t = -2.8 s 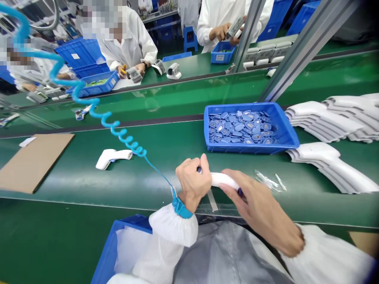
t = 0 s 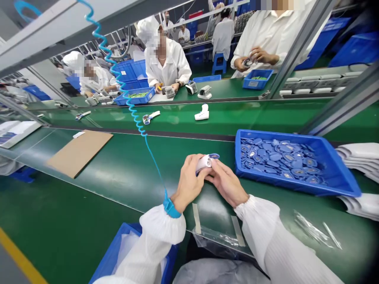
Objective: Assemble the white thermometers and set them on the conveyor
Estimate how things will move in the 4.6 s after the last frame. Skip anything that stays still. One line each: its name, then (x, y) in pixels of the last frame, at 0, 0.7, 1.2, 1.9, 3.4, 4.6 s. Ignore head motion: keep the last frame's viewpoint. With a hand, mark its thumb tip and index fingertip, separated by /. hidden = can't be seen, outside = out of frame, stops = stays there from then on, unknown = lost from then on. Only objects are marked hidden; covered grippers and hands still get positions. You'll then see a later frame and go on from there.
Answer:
white thermometer: (204, 163) (204, 158) (207, 160) (209, 165) (211, 200) (223, 196)
blue oval end cap: (214, 156) (211, 153) (216, 158) hidden hidden (230, 199)
left hand: (206, 169)/(206, 159) (197, 168)/(205, 160) (198, 167)/(204, 160) (206, 169)/(210, 165) (205, 182)/(204, 175) (216, 201)/(211, 185)
right hand: (212, 161)/(202, 158) (199, 166)/(200, 160) (199, 167)/(202, 161) (208, 171)/(207, 164) (209, 194)/(207, 201) (221, 208)/(220, 220)

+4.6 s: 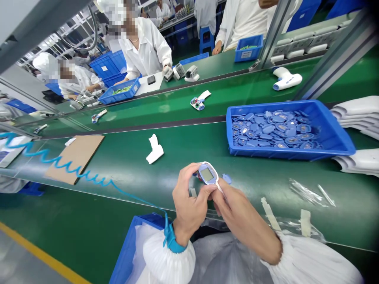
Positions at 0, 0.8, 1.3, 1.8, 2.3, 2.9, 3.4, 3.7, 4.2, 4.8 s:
white thermometer: (210, 177) (211, 172) (226, 179) (280, 179) (353, 179) (243, 175) (232, 181) (227, 181) (225, 182) (223, 183)
open thermometer body with wiring: (200, 100) (200, 100) (200, 100) hidden hidden (176, 162) stops
left hand: (210, 183)/(202, 168) (204, 179)/(194, 166) (222, 168)/(210, 151) unknown
right hand: (215, 189)/(215, 200) (209, 175)/(213, 195) (230, 178)/(227, 198) unknown

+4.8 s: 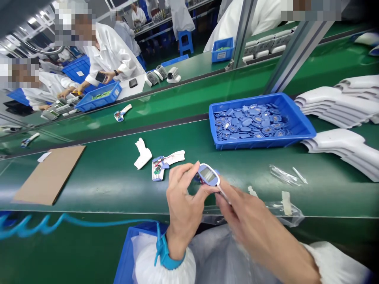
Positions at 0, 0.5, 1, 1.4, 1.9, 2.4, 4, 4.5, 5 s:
white thermometer: (211, 178) (218, 183) (216, 186) (224, 191) (221, 178) (217, 177) hidden (241, 170) (238, 180)
white thermometer: (123, 113) (123, 113) (123, 113) (123, 113) (123, 113) (123, 113) (174, 101) (174, 135) (174, 135)
white thermometer shell half: hidden hidden hidden hidden hidden (251, 182) hidden (240, 173) (236, 184)
left hand: (210, 180)/(202, 163) (206, 177)/(200, 167) (209, 177)/(206, 173) (222, 186)/(222, 187) (214, 172)/(214, 174) (203, 161)/(219, 169) (171, 108)/(171, 107) (224, 176)/(225, 155) (248, 195)/(232, 185)
right hand: (217, 194)/(208, 185) (223, 184)/(219, 205) (221, 190)/(221, 212) (227, 194)/(227, 210) unknown

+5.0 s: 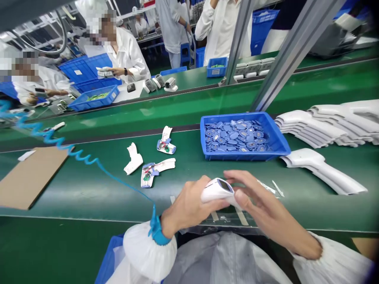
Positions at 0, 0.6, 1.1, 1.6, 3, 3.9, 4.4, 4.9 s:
white thermometer: (220, 192) (224, 202) (211, 208) (178, 188) (206, 190) (201, 186) (192, 185) (151, 111)
blue oval end cap: (202, 183) (202, 183) (202, 183) (205, 182) hidden hidden (216, 185) hidden
left hand: (228, 206)/(216, 196) (232, 209)/(220, 197) (197, 216)/(204, 207) (185, 189)/(182, 189) (197, 181)/(197, 186) (189, 156)/(189, 173) (181, 174)/(177, 173) (172, 144)/(162, 145)
right hand: (228, 191)/(219, 185) (222, 169)/(222, 190) (237, 177)/(233, 178) (206, 181)/(202, 181) (213, 190)/(209, 187) (203, 192)/(202, 196) (217, 190)/(215, 181) (199, 179)/(200, 170)

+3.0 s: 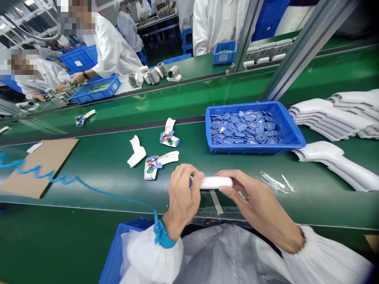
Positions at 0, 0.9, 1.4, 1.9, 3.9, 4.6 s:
white thermometer: (210, 183) (206, 177) (193, 177) (228, 86) stops
white thermometer: (169, 135) (169, 135) (169, 135) (168, 135) (224, 178) (231, 184)
white thermometer shell half: hidden hidden hidden hidden (267, 180) (233, 179)
left hand: (202, 173)/(202, 179) (194, 147)/(194, 165) (186, 166)/(181, 165) (175, 136)/(165, 136) (221, 164)/(230, 170) (229, 187)/(225, 164)
right hand: (219, 183)/(214, 179) (208, 185)/(207, 188) (223, 183)/(220, 174) (204, 172)/(205, 162) (283, 187)/(282, 174) (229, 194)/(239, 197)

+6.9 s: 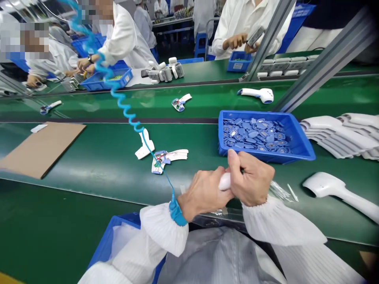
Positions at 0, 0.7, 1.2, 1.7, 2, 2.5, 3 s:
white thermometer: (225, 181) (202, 164) (205, 169) (220, 171) (239, 162) (249, 168) (247, 191)
open thermometer body with wiring: (181, 103) (191, 96) (178, 129) stops
left hand: (234, 190)/(225, 180) (201, 186)/(198, 175) (195, 180)/(196, 177) (223, 171)/(219, 171) (236, 171)/(235, 160) (241, 179)/(237, 173) (224, 164)/(217, 183)
right hand: (231, 152)/(233, 175) (187, 106)/(193, 101) (211, 115)/(211, 119) (263, 123)/(261, 119) (260, 170)/(246, 163) (257, 173)/(245, 168) (233, 195)/(230, 195)

